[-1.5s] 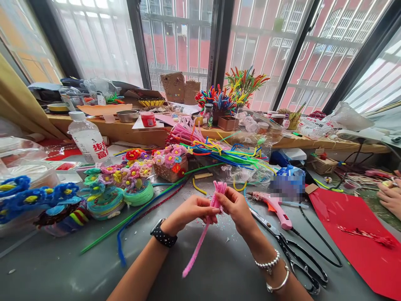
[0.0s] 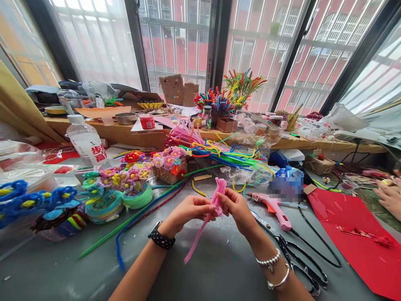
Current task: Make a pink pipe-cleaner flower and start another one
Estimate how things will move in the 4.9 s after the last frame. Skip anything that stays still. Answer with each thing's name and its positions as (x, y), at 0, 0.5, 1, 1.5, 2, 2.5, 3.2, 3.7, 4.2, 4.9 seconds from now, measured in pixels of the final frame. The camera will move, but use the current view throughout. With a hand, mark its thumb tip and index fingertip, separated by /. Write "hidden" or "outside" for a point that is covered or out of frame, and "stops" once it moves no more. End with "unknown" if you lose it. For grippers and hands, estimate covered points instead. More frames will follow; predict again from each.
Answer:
pink pipe-cleaner flower: (217, 198) (219, 198) (217, 200) (219, 203) (217, 201) (219, 196) (226, 193) (228, 194) (224, 197) (224, 195)
left hand: (218, 207)/(216, 214) (214, 203)/(216, 212) (218, 205)/(215, 208) (218, 202)/(210, 207) (221, 211)/(217, 220) (217, 206)/(217, 212) (216, 205)/(218, 208) (218, 205)/(219, 209) (220, 209)/(216, 213) (216, 204)/(216, 206)

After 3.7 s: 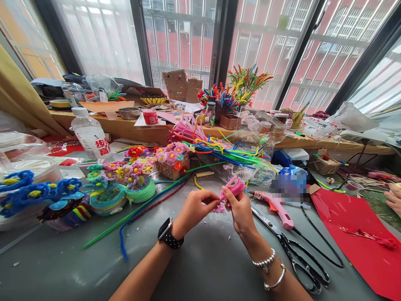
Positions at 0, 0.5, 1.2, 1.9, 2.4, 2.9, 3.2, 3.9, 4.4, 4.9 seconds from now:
pink pipe-cleaner flower: (231, 191) (226, 193) (227, 191) (226, 192) (226, 191) (226, 196) (222, 189) (201, 189) (221, 197) (225, 193)
left hand: (221, 201)/(221, 205) (222, 205)/(218, 209) (218, 200)/(218, 202) (220, 204)/(215, 209) (221, 202)/(218, 206) (220, 206)/(215, 210) (210, 190)/(208, 190) (206, 180)/(208, 189) (225, 203)/(220, 213) (221, 199)/(220, 210)
right hand: (224, 187)/(227, 193) (222, 189)/(221, 195) (225, 187)/(228, 196) (219, 191)/(221, 202) (220, 191)/(223, 200) (228, 187)/(228, 193) (231, 185)/(231, 187) (223, 187)/(218, 194) (227, 185)/(222, 192) (236, 181)/(232, 186)

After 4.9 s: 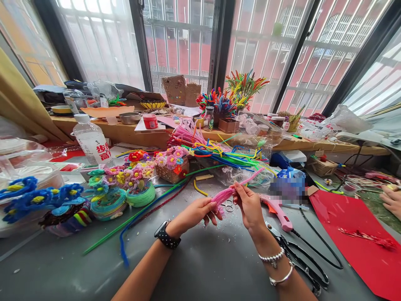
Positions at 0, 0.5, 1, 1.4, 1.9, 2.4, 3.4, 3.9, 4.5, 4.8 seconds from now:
pink pipe-cleaner flower: (224, 196) (220, 193) (223, 190) (224, 189) (210, 175) (208, 175) (212, 177) (212, 178) (213, 182) (216, 183)
large black-handled scissors: (284, 243) (284, 243) (284, 243) (284, 243) (283, 242) (283, 248) (238, 232) (216, 216) (222, 224) (223, 224)
left hand: (220, 202)/(219, 213) (215, 198)/(215, 207) (212, 195)/(217, 184) (214, 193)/(216, 189) (201, 184)/(201, 182) (199, 184)/(199, 183) (202, 185)/(199, 187) (203, 185)/(200, 187) (200, 186)/(201, 196) (203, 187)/(203, 197)
right hand: (235, 184)/(231, 189) (228, 187)/(227, 194) (233, 185)/(233, 195) (233, 184)/(232, 187) (296, 257)/(290, 243) (297, 268)/(303, 269) (244, 255)/(237, 248) (223, 229)/(217, 234) (222, 238)/(222, 241) (224, 238)/(223, 239)

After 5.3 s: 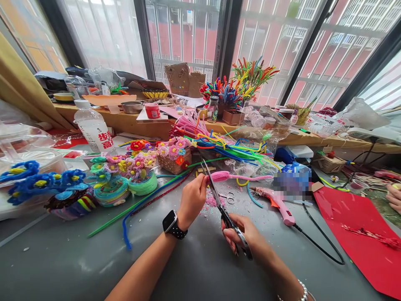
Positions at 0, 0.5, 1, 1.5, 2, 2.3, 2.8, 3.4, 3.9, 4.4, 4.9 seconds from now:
left hand: (207, 179)/(206, 190) (210, 181)/(207, 192) (211, 181)/(207, 192) (214, 180)/(207, 191) (214, 180)/(206, 193) (213, 180)/(205, 192) (213, 180)/(205, 193) (214, 181)/(205, 193) (215, 181)/(207, 193) (211, 178)/(204, 191) (210, 177)/(204, 191)
right hand: (222, 232)/(225, 233) (226, 231)/(225, 231) (221, 238)/(226, 235) (231, 239)/(227, 233) (228, 239)/(229, 237) (226, 239)/(230, 237) (228, 238)/(229, 236) (232, 238)/(227, 235) (222, 237)/(227, 236) (234, 240)/(228, 236) (234, 241)/(232, 238)

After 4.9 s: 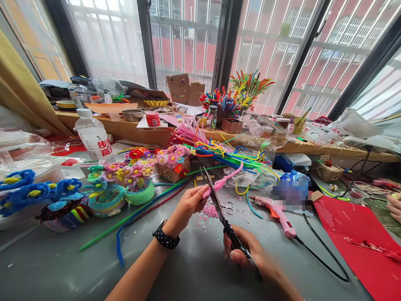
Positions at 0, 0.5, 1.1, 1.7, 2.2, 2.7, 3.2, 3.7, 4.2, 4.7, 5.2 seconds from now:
pink pipe-cleaner flower: (219, 184) (220, 186) (218, 185) (218, 185) (214, 192) (213, 189) stops
large black-handled scissors: (226, 225) (225, 226) (224, 222) (226, 221) (226, 213) (265, 223) (285, 248) (284, 254) stops
small pink pipe-cleaner offcut: hidden hidden hidden hidden hidden hidden (205, 193) (208, 197) (255, 187) (306, 177) hidden
left hand: (209, 186)/(202, 201) (210, 188)/(203, 203) (213, 186)/(207, 200) (213, 187)/(206, 200) (211, 186)/(207, 199) (196, 182)/(197, 183) (206, 194)/(205, 192) (207, 199)/(202, 191) (209, 200)/(204, 193) (210, 197)/(206, 195) (210, 193)/(206, 195)
right hand: (233, 255)/(231, 251) (236, 261)/(228, 253) (228, 249)/(227, 249) (239, 246)/(228, 244) (225, 229)/(230, 237) (262, 244)/(269, 251) (298, 273)/(302, 269) (227, 209)/(226, 198) (211, 203)/(208, 202) (304, 183)/(304, 177) (303, 176)/(302, 174)

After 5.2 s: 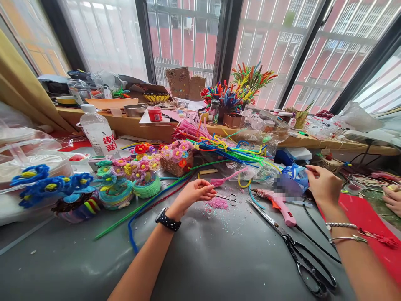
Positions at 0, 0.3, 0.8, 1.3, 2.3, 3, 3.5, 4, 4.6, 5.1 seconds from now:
pink pipe-cleaner flower: (217, 181) (217, 181) (223, 168) (215, 188) (219, 187) (222, 189) (222, 189) (231, 184) (216, 194) (222, 192)
left hand: (215, 186)/(211, 188) (206, 178)/(206, 184) (208, 180)/(207, 181) (219, 190)/(218, 195) (223, 191)/(220, 196) (221, 189)/(220, 191) (216, 185)/(212, 188) (217, 183)/(218, 191) (218, 192)/(215, 189) (214, 187)/(211, 180)
right hand: (304, 170)/(303, 168) (245, 180)/(241, 179) (232, 176)/(232, 178) (222, 189)/(219, 196) (226, 189)/(221, 186) (218, 197)/(220, 201) (219, 194)/(220, 201) (231, 185)/(229, 189) (213, 200)/(215, 207) (223, 189)/(221, 193)

